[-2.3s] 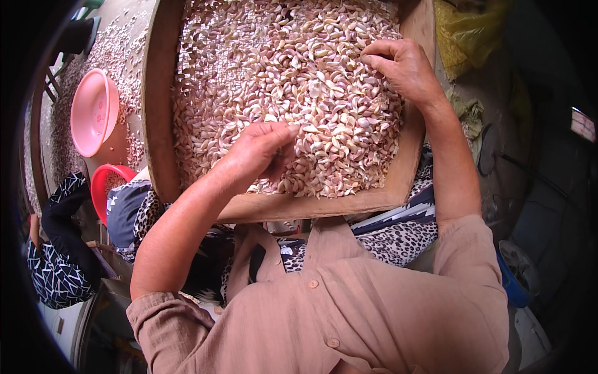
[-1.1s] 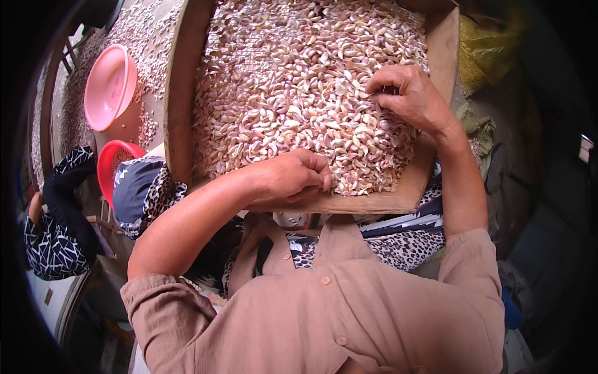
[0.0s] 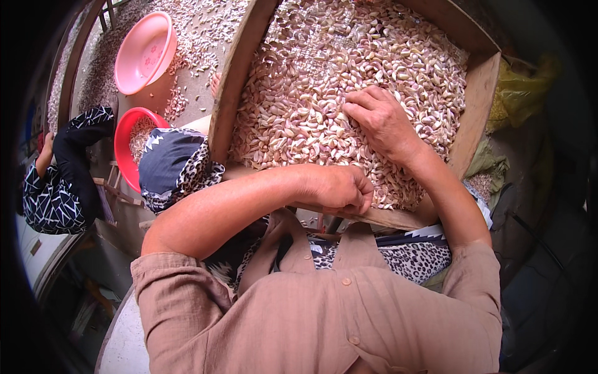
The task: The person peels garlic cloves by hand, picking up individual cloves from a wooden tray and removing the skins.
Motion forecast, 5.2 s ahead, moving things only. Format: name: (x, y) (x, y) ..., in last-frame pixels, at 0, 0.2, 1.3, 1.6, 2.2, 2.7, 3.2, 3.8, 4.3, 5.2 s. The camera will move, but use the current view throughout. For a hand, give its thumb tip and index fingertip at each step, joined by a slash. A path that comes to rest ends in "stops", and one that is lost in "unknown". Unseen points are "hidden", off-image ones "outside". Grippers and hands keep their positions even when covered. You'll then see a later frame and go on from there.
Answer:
left hand: (358, 210)/(357, 216) (359, 203)/(359, 209) (384, 206)/(349, 213) (383, 202)/(351, 207) (383, 233)/(347, 232) (392, 232)/(352, 233) (383, 211)/(349, 213) (384, 207)/(356, 219) (371, 206)/(359, 214) (368, 207)/(360, 214)
right hand: (359, 117)/(350, 109) (358, 114)/(355, 109) (335, 181)/(324, 166) (363, 115)/(362, 112) (326, 191)/(306, 175) (310, 190)/(283, 172) (305, 108)/(301, 100) (435, 106)/(438, 107) (432, 90)/(432, 86) (383, 126)/(390, 125)

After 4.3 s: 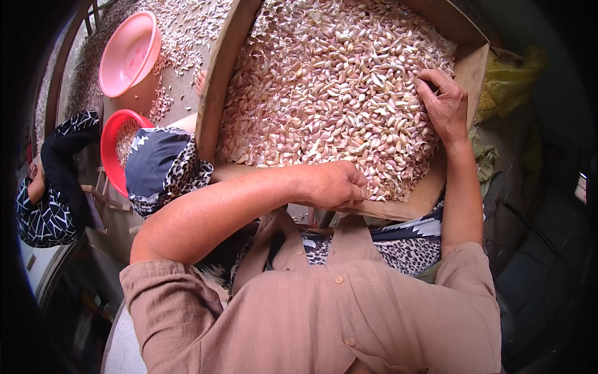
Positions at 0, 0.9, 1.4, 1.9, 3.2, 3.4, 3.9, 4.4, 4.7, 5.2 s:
left hand: (363, 199)/(352, 208) (360, 200)/(353, 208) (359, 196)/(352, 205) (366, 230)/(359, 239) (349, 237)/(342, 244) (350, 241)/(345, 247) (352, 244)/(350, 248) (353, 240)/(351, 241) stops
right hand: (422, 82)/(422, 78) (373, 118)/(381, 117) (370, 116)/(376, 113) (389, 94)/(389, 88) (346, 152)/(353, 152) (322, 160)/(314, 153) (292, 145)/(291, 136) (255, 90)/(260, 71) (281, 110)/(288, 105) (253, 159)/(251, 153)

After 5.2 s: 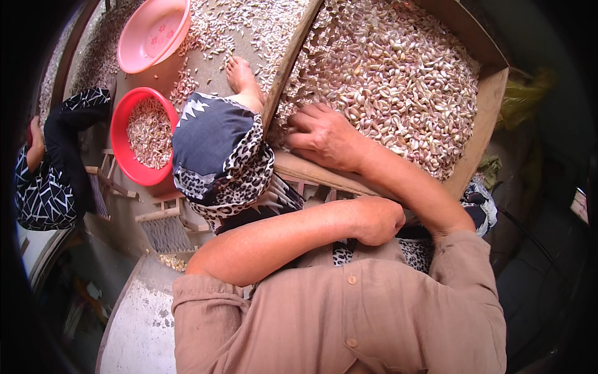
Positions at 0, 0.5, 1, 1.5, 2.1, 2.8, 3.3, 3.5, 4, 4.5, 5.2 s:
left hand: (392, 232)/(389, 234) (396, 227)/(393, 229) (402, 220)/(397, 222) (382, 121)/(403, 151) (434, 151)/(417, 191) (411, 145)/(412, 179) (424, 161)/(415, 194) (436, 175)/(417, 205) (439, 184)/(418, 211) (436, 196)/(413, 218) (439, 198)/(416, 219)
right hand: (302, 148)/(301, 142) (350, 106)/(354, 101) (322, 93)/(326, 92) (409, 150)/(409, 143) (321, 128)/(321, 124) (412, 124)/(412, 116) (380, 119)/(379, 113) (343, 107)/(342, 101) (368, 102)/(367, 100) (382, 125)/(382, 123) (339, 125)/(338, 121)

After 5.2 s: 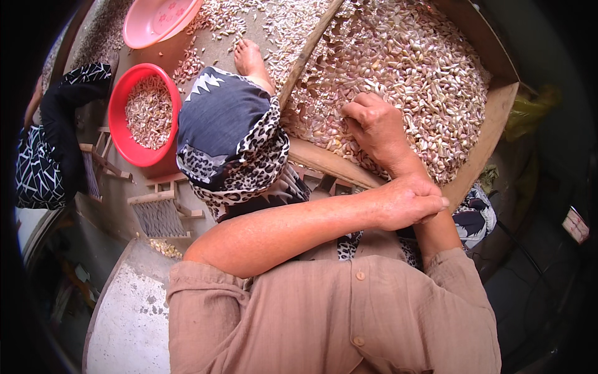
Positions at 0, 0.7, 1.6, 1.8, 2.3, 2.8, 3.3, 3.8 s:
left hand: (447, 200)/(423, 219) (413, 138)/(420, 170) (456, 186)/(431, 214) (457, 193)/(432, 219) (454, 193)/(431, 215) (449, 187)/(428, 208) (415, 146)/(422, 177) (441, 199)/(416, 222)
right hand: (351, 118)/(351, 114) (432, 142)/(432, 134) (326, 119)/(314, 104) (309, 126)/(299, 120) (329, 142)/(328, 138) (340, 137)/(335, 131) (435, 158)/(444, 140) (373, 139)/(375, 134)

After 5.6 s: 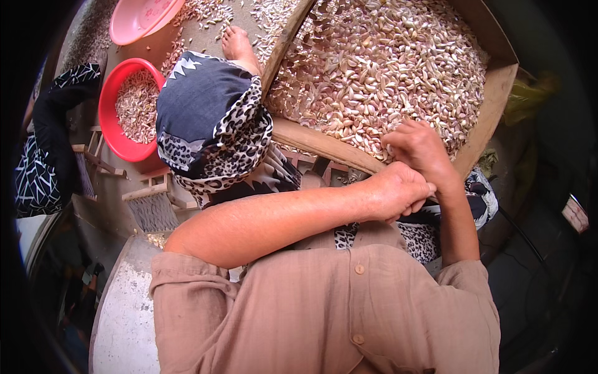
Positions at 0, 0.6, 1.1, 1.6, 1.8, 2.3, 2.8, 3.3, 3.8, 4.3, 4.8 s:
left hand: (434, 187)/(414, 210) (441, 196)/(417, 215) (440, 198)/(415, 215) (446, 192)/(419, 211) (444, 195)/(416, 215) (435, 204)/(408, 216) (425, 203)/(393, 209) (422, 203)/(391, 208) (428, 209)/(396, 215) (421, 218)/(393, 223) (425, 194)/(401, 204)
right hand: (400, 150)/(392, 146) (391, 134)/(381, 121) (357, 87)/(332, 74) (327, 117)/(314, 94) (379, 125)/(367, 118) (412, 146)/(406, 140) (444, 96)/(443, 88) (470, 81)/(469, 71) (471, 79)/(463, 69) (460, 75)/(457, 66) (469, 77)/(456, 64)

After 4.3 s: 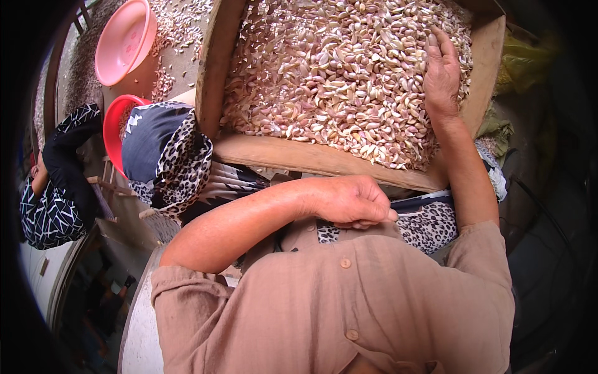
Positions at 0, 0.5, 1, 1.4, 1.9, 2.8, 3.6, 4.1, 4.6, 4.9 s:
left hand: (396, 216)/(362, 223) (396, 188)/(366, 203) (382, 130)/(362, 153) (383, 132)/(362, 155) (382, 134)/(363, 156) (381, 128)/(361, 151) (352, 79)/(355, 109) (376, 112)/(359, 139) (379, 115)/(362, 139) (386, 122)/(365, 146)
right hand: (430, 38)/(429, 29) (440, 38)/(425, 27) (452, 45)/(429, 33) (454, 45)/(434, 32) (449, 43)/(431, 30) (413, 42)/(416, 33) (403, 69)/(409, 51) (445, 50)/(441, 39) (427, 47)/(429, 40) (428, 48)/(428, 41)

